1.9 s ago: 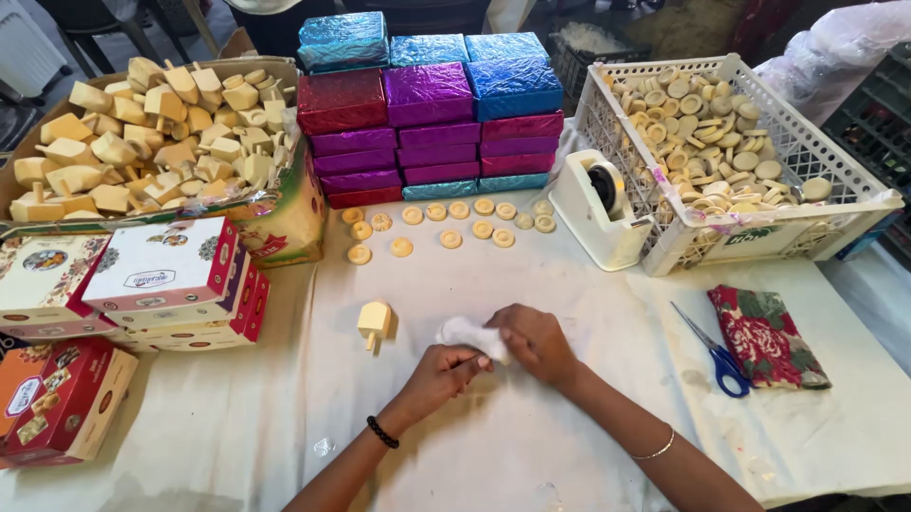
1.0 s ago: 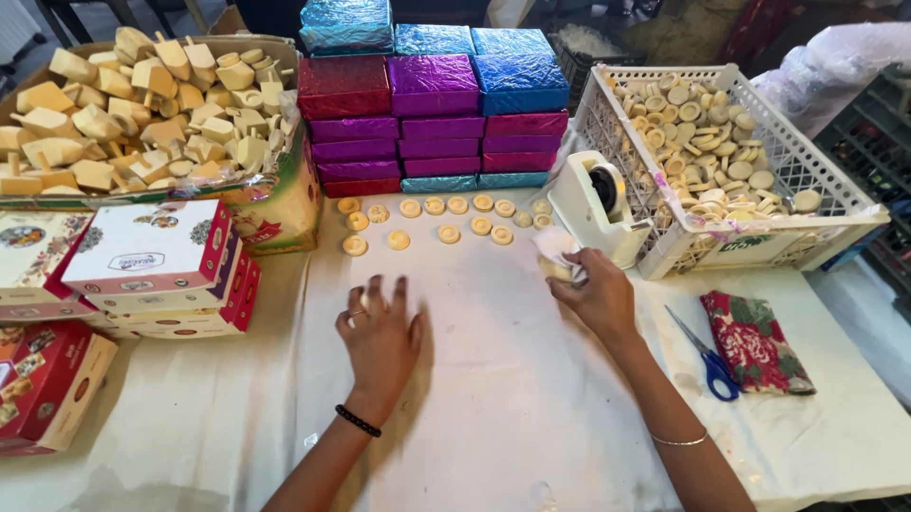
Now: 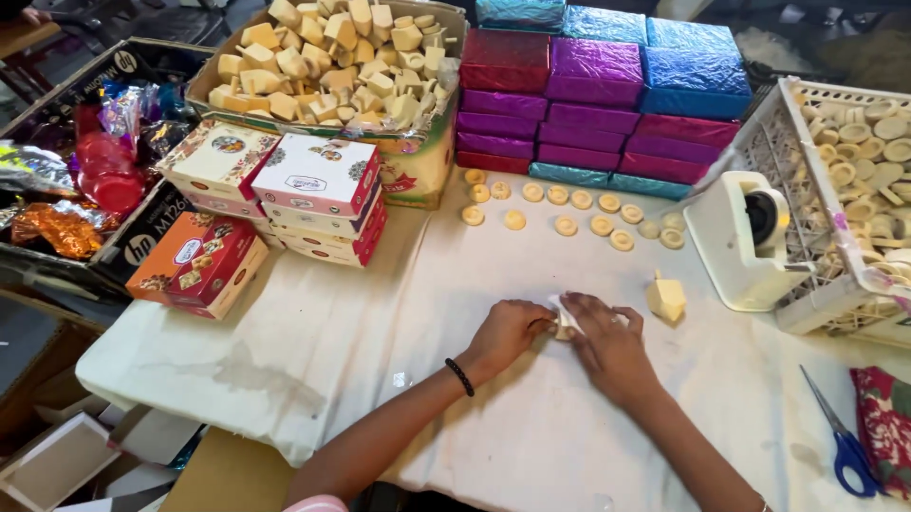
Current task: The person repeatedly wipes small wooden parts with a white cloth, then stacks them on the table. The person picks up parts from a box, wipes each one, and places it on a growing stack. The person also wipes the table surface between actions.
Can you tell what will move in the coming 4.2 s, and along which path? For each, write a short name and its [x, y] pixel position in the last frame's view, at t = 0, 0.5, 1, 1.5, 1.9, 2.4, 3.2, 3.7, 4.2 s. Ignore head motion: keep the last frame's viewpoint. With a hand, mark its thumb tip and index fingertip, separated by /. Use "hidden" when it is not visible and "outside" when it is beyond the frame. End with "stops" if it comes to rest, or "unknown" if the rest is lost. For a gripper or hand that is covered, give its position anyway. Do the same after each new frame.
white cloth: [564, 311] [554, 330] [605, 347] [670, 387] [625, 397] [682, 378] [772, 349] [760, 343] [760, 344]
wooden spinning top: [564, 331] [590, 344] [616, 357] [619, 373] [588, 331] [682, 283] [692, 274] stops
left hand: [545, 325]/[553, 319] [560, 352]/[558, 359] [590, 373]/[598, 365] [574, 369]/[596, 356] [567, 344]/[576, 353] [606, 511]/outside [652, 328]/[645, 278] [676, 316]/[672, 235] [674, 319]/[675, 236]
right hand: [571, 336]/[563, 299] [573, 357]/[573, 320] [640, 325]/[620, 338] [660, 319]/[659, 348] [589, 359]/[592, 317] [690, 306]/[692, 274] [706, 299]/[711, 256] [705, 295]/[707, 262] [708, 298]/[708, 264]

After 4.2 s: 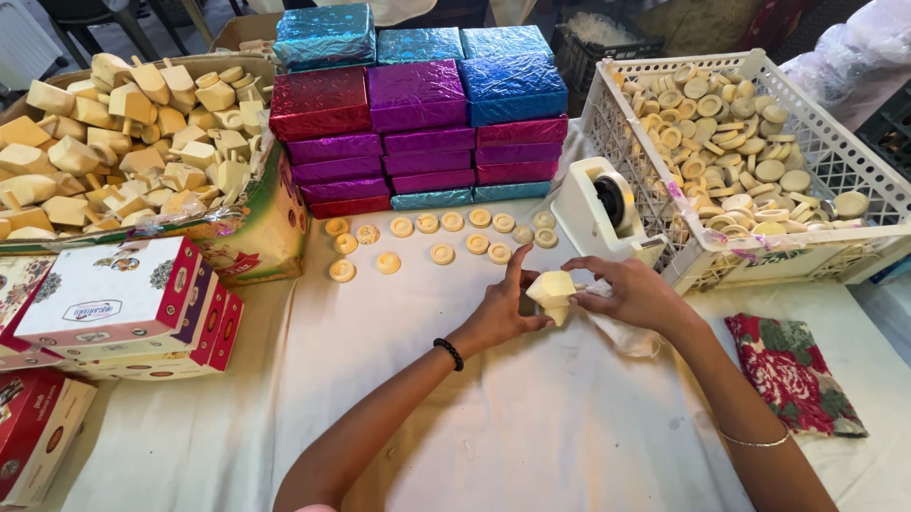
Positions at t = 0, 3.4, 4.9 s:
white cloth: [628, 334] [542, 371] [557, 423]
left hand: [553, 327]/[532, 245] [166, 193]/[162, 160] [487, 230]/[467, 184]
right hand: [572, 302]/[565, 267] [523, 378]/[522, 377] [510, 394]/[511, 389]

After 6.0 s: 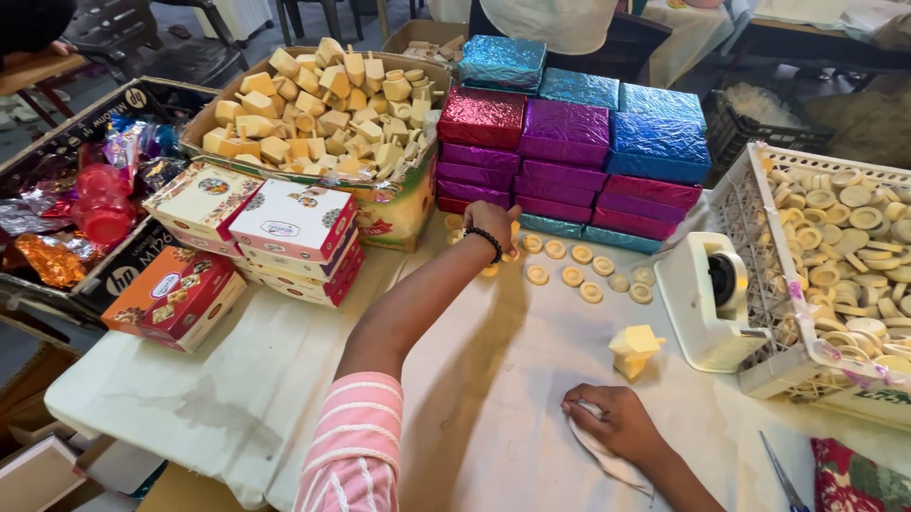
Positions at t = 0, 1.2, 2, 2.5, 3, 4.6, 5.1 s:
white cloth: [605, 449] [582, 426] hidden hidden [595, 406] hidden hidden
wooden spinning top: [512, 230] [443, 279] [425, 280] stops
left hand: [514, 258]/[505, 215] [444, 296]/[445, 262] [380, 124]/[354, 99] [375, 137]/[351, 112] [377, 115]/[365, 107] [395, 129]/[385, 115] [403, 127]/[372, 118]

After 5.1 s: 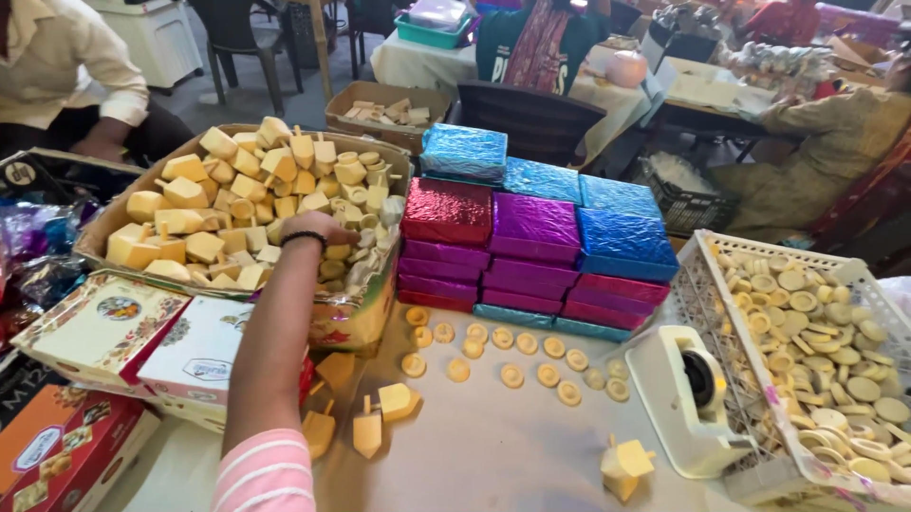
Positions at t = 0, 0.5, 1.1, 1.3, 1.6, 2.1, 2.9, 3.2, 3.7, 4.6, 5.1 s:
wooden spinning top: hidden [333, 213] [415, 417] outside hidden hidden hidden hidden hidden outside hidden
left hand: [359, 239]/[322, 226] [342, 227]/[314, 240] [429, 449]/[411, 428] [499, 503]/[500, 481] [491, 488]/[516, 488] outside outside outside outside outside outside

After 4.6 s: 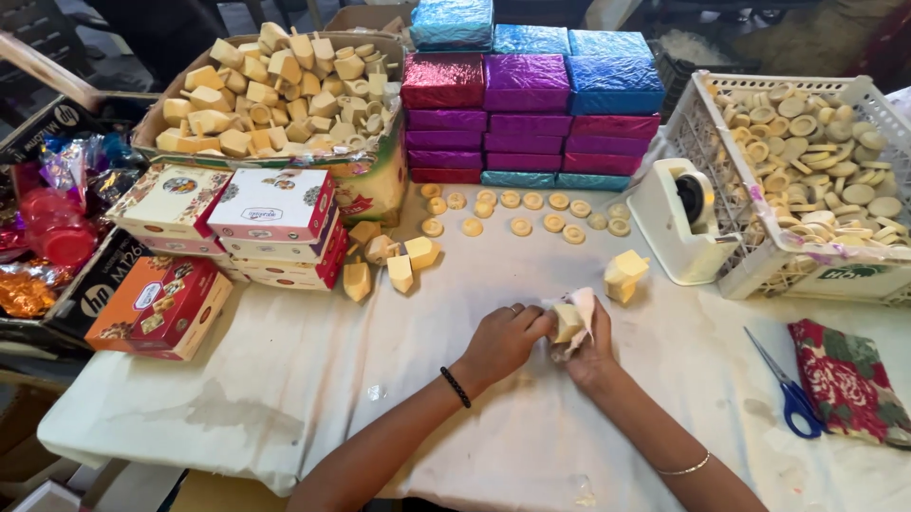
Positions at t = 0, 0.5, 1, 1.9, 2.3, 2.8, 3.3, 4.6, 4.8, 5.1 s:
white cloth: [581, 319] [530, 326] [527, 289] [569, 310] [579, 334] hidden hidden [582, 314] [652, 236] [667, 224]
wooden spinning top: [567, 321] hidden hidden [570, 339] [539, 304] [592, 363] [592, 362] [551, 303] [617, 241] hidden
left hand: [536, 333]/[546, 324] [512, 307]/[520, 322] [516, 311]/[521, 307] [549, 332]/[554, 330] [537, 316]/[547, 316] [567, 343]/[566, 368] [567, 342]/[564, 369] [536, 323]/[549, 330] [552, 335]/[565, 337] [553, 335]/[564, 342]
right hand: [587, 294]/[566, 300] [527, 323]/[537, 300] [537, 316]/[528, 291] [570, 296]/[567, 315] [579, 290]/[550, 297] [647, 284]/[627, 247] [636, 281]/[634, 252] [554, 318]/[559, 291] [613, 258]/[636, 222] [644, 229]/[665, 212]

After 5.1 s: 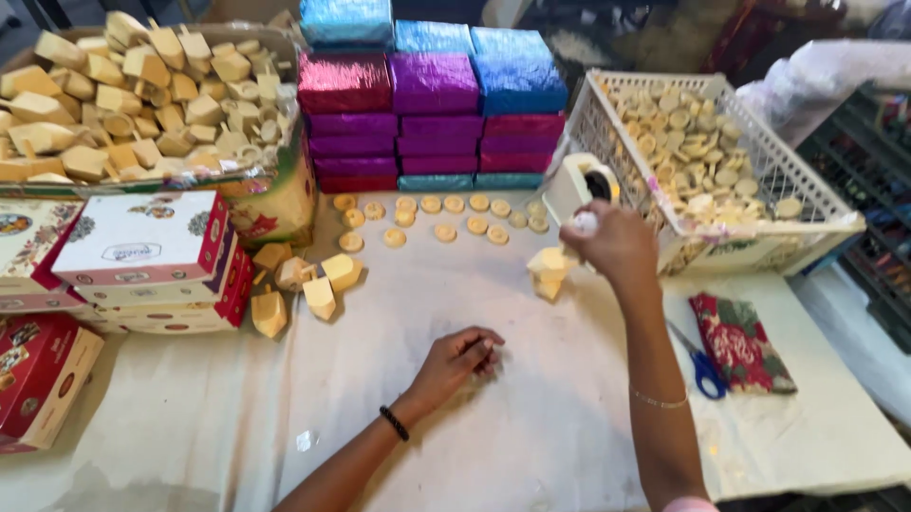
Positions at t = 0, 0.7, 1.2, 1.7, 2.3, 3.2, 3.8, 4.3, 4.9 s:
white cloth: [582, 223] [561, 240] [563, 239] [567, 239] [565, 238] [453, 344] [474, 336] [478, 340] [493, 339]
wooden spinning top: [342, 270] [342, 270] [342, 270] [342, 270] [322, 278] [407, 318] [466, 347] [467, 347] [468, 333]
wooden spinning top: [319, 297] [319, 297] [319, 297] [319, 297] [304, 309] [334, 345] stops
wooden spinning top: hidden hidden hidden hidden [544, 256] [565, 259] stops
left hand: [489, 345]/[501, 349] [491, 346]/[502, 353] [492, 347]/[502, 354] [492, 349]/[502, 355] [375, 297]/[364, 274] [471, 356]/[466, 326] [465, 358]/[459, 316] [467, 357]/[456, 309] [459, 343]/[462, 311]
right hand: [563, 231]/[580, 211] [545, 254]/[569, 232] [544, 253]/[571, 233] [544, 253]/[567, 230] [531, 248]/[560, 217] [474, 350]/[465, 309] [487, 339]/[477, 315] [480, 340]/[469, 321] [500, 337]/[492, 315]

